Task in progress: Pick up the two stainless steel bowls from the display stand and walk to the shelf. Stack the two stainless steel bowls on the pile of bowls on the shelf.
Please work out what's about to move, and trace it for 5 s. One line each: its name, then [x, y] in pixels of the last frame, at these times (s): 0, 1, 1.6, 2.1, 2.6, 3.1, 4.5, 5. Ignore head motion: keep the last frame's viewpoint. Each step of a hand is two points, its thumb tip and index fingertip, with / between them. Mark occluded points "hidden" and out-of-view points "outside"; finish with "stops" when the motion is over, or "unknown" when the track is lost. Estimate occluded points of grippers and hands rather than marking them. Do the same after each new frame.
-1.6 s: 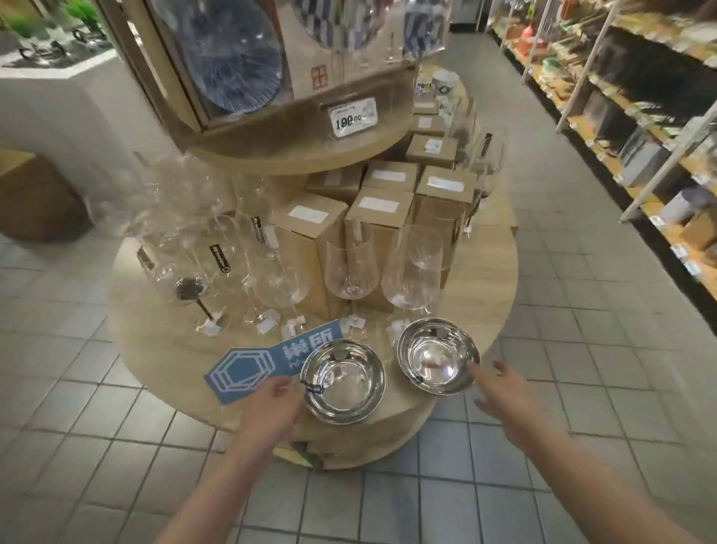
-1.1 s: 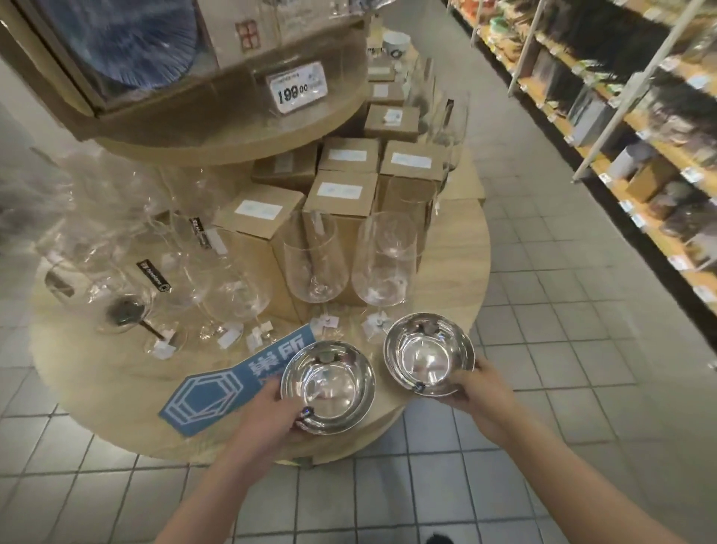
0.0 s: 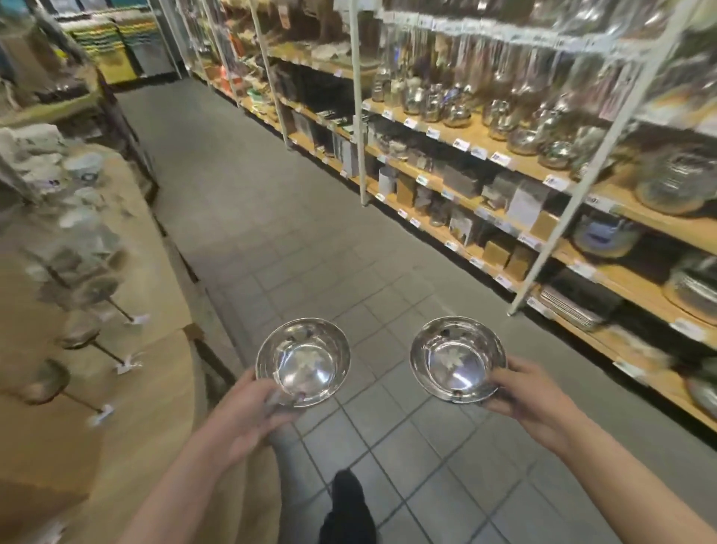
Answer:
shiny stainless steel bowl: [304, 362] [369, 169] [395, 126] [438, 112] [464, 122] [462, 124] hidden hidden
shiny stainless steel bowl: [457, 359] [457, 182] [465, 129] [478, 109] [488, 122] [476, 122] [468, 123] [469, 125]
left hand: [285, 394]/[286, 369] [360, 182]/[360, 176] [385, 134]/[387, 131] [428, 114]/[429, 115] [457, 124]/[458, 124] [462, 128]/[462, 129] [458, 123]/[454, 121] [457, 123]/[453, 126]
right hand: [480, 381]/[472, 366] [469, 192]/[469, 187] [472, 138]/[472, 135] [481, 118]/[479, 116] [493, 126]/[493, 129] [481, 126]/[484, 126] [478, 128]/[477, 129] [479, 129]/[477, 130]

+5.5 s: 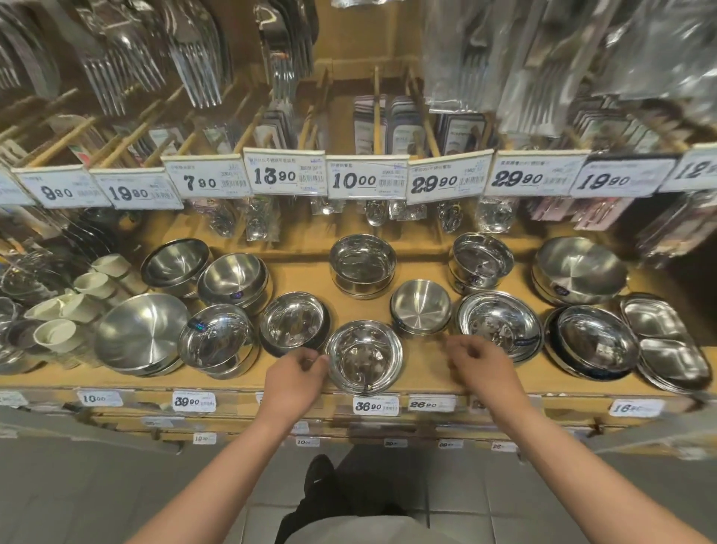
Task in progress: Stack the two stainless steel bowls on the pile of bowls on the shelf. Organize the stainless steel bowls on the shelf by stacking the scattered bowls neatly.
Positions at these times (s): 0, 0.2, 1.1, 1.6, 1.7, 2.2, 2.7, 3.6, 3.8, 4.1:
shiny stainless steel bowl: [500, 325] [500, 325] [500, 325] [500, 325] [500, 325] [500, 325] [498, 326] [422, 323] [380, 344] [327, 343]
left hand: [325, 351]/[322, 359] [340, 340]/[347, 345] [383, 318]/[387, 320] [421, 305]/[418, 301] [441, 303]/[440, 303] [484, 340]/[478, 343] [492, 336]/[477, 346] [385, 335]/[385, 333] [333, 351]/[350, 349] [280, 339]/[283, 341]
right hand: [450, 344]/[441, 343] [506, 339]/[494, 338] [528, 359]/[517, 360] [576, 343]/[561, 337] [593, 342]/[580, 336] [624, 349]/[632, 349] [624, 348]/[635, 347] [508, 306]/[500, 304] [447, 315]/[439, 309] [375, 313]/[369, 313]

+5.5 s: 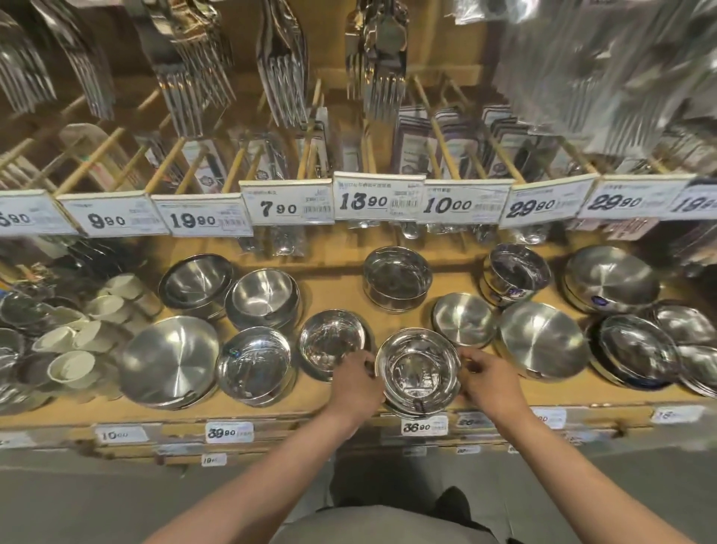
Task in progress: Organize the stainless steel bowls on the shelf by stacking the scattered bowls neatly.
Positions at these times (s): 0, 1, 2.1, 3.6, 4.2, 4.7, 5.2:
wide brushed steel dish: [612, 278] [612, 278] [612, 278] [619, 277] [550, 352] [543, 353] [544, 354]
left hand: [376, 380]/[375, 358] [379, 380]/[379, 363] [476, 361]/[481, 362] [501, 354]/[509, 348] [508, 362]/[511, 356] [501, 363]/[500, 352] [500, 354]/[491, 342]
right hand: [457, 368]/[448, 351] [458, 372]/[442, 351] [558, 366]/[564, 369] [647, 294]/[655, 293] [581, 355]/[576, 339] [579, 361]/[570, 348] [580, 364]/[575, 346]

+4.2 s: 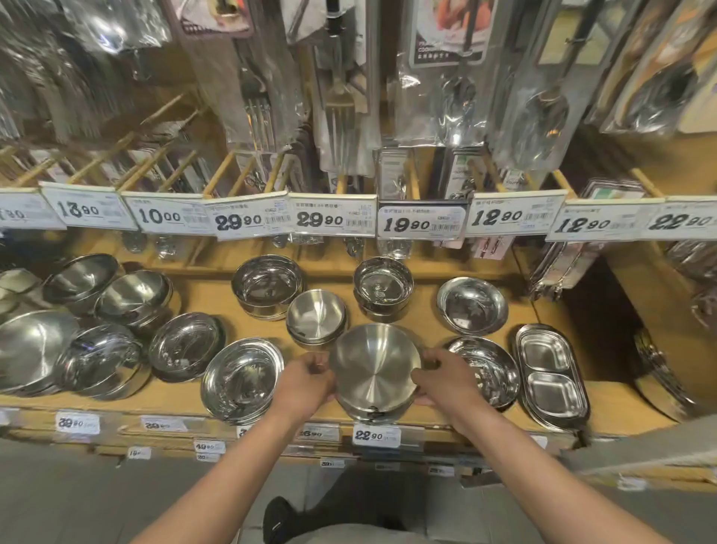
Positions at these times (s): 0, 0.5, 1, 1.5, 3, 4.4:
shiny stainless steel bowl: [472, 305] [472, 305] [472, 305] [469, 303] [392, 324] [233, 370]
left hand: [333, 375]/[338, 368] [330, 375]/[336, 364] [331, 366]/[333, 354] [312, 350]/[314, 346] [315, 337]/[322, 338] [203, 369]/[203, 378]
right hand: [406, 373]/[409, 356] [410, 379]/[410, 366] [406, 382]/[413, 363] [474, 311]/[476, 314] [423, 331]/[425, 317] [269, 382]/[270, 372]

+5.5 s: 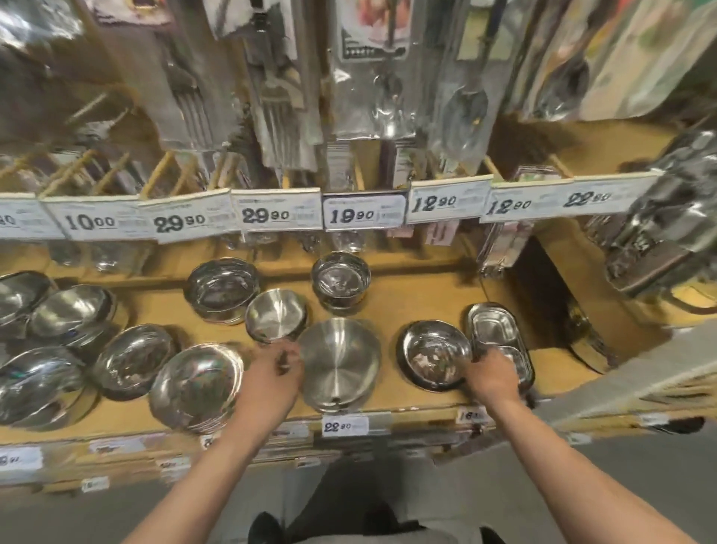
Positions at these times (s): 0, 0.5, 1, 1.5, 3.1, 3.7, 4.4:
small polished steel bowl: [436, 352] [440, 343] [414, 347] [361, 335] [433, 357] stops
shiny stainless steel bowl: hidden [464, 366] [464, 366] [443, 351] [470, 310] [182, 357] [177, 379]
left hand: [298, 359]/[308, 354] [331, 368]/[342, 361] [386, 365]/[387, 361] [331, 357]/[331, 351] [418, 373]/[417, 377] [165, 368]/[171, 361] [150, 376]/[161, 373]
right hand: [453, 356]/[470, 364] [462, 347]/[471, 338] [460, 347]/[458, 347] [444, 369]/[447, 382] [488, 342]/[487, 327] [229, 364]/[250, 352] [230, 381]/[245, 359]

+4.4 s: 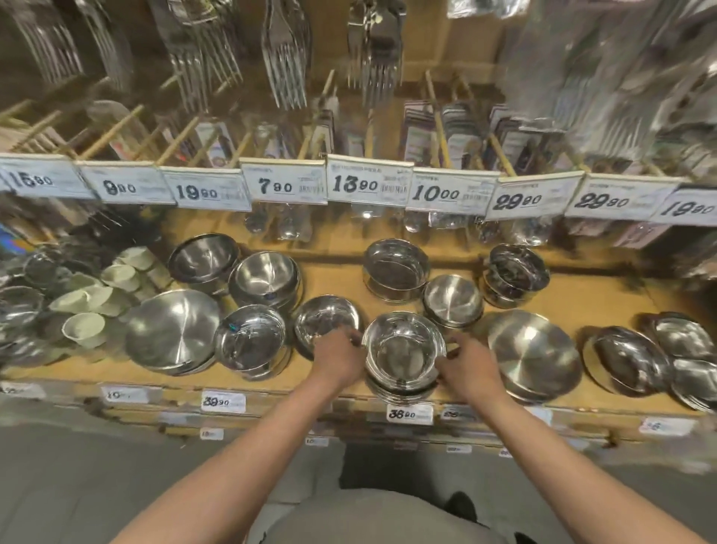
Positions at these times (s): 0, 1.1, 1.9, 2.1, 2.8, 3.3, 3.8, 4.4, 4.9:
shiny stainless steel bowl: [403, 350] [405, 356] [420, 337] [414, 344] stops
steel bowl with blue sticker: [252, 338] [252, 338] [252, 338] [252, 338] [253, 338] [184, 329] [217, 340] [297, 343] [387, 317]
left hand: [364, 344]/[366, 343] [364, 358]/[364, 362] [397, 349]/[398, 337] [372, 345]/[369, 337] [240, 363]/[238, 358] [182, 369]/[180, 354] [208, 385]/[205, 352] [267, 347]/[274, 327] [300, 319]/[293, 321]
right hand: [436, 359]/[440, 339] [440, 358]/[440, 358] [446, 353]/[443, 357] [448, 351]/[456, 350] [356, 335]/[354, 319] [343, 338]/[338, 326] [219, 356]/[243, 330] [301, 354]/[319, 332] [391, 342]/[408, 320]

